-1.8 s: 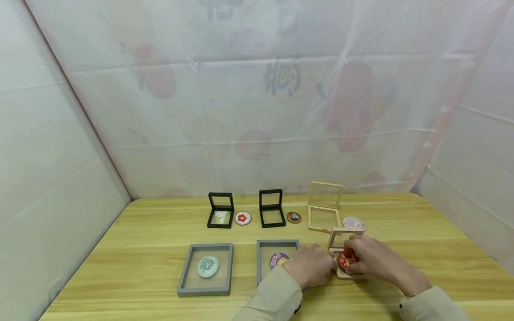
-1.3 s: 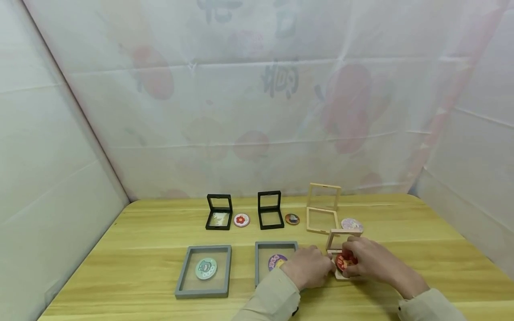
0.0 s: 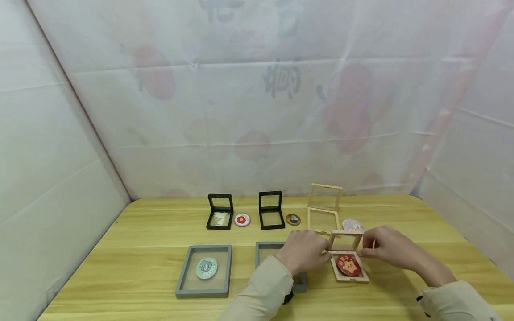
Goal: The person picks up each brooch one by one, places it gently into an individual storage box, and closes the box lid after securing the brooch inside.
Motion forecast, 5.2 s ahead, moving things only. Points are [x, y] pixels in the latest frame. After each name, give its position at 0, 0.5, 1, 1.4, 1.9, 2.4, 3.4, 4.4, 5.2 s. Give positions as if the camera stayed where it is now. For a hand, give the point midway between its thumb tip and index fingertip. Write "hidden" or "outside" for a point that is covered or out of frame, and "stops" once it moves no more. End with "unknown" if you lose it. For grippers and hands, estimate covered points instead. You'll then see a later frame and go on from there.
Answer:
left hand: [336, 256] [333, 249] [335, 242] [339, 239] [336, 239] [340, 242] [341, 249] [343, 254] [343, 259]
right hand: [368, 258] [367, 246] [365, 239] [362, 238] [359, 240] [358, 243] [360, 247] [361, 253] [362, 258]

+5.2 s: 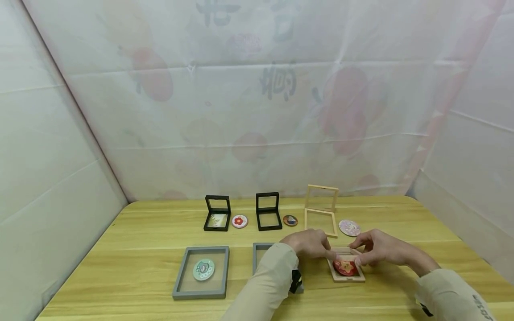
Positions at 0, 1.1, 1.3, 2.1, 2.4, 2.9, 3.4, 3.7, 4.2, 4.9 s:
left hand: [340, 259] [338, 272] [338, 273] [340, 275] [341, 276] [342, 277] [342, 279] [342, 279] [342, 281] [340, 271]
right hand: [359, 258] [356, 263] [357, 264] [356, 270] [357, 272] [357, 274] [358, 276] [358, 276] [359, 276] [352, 263]

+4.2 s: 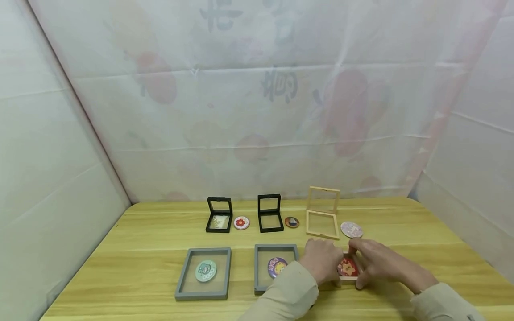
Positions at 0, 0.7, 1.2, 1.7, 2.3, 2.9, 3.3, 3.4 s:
left hand: [344, 283] [342, 273] [326, 261] [314, 257] [304, 251] [292, 249] [285, 245] [284, 244]
right hand: [361, 278] [353, 265] [343, 252] [339, 250] [331, 246] [323, 244] [317, 243] [316, 242]

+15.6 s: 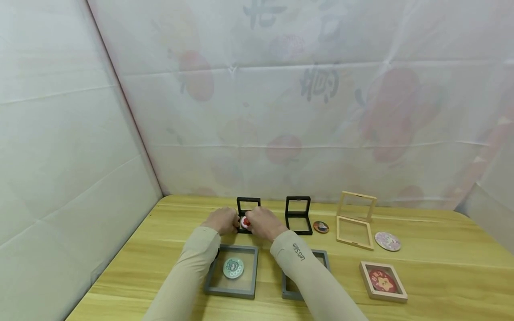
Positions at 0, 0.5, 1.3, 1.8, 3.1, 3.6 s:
left hand: [237, 235] [237, 235] [238, 236] [238, 221] [239, 206] [239, 201]
right hand: [251, 227] [250, 227] [249, 228] [252, 222] [263, 212] [264, 207]

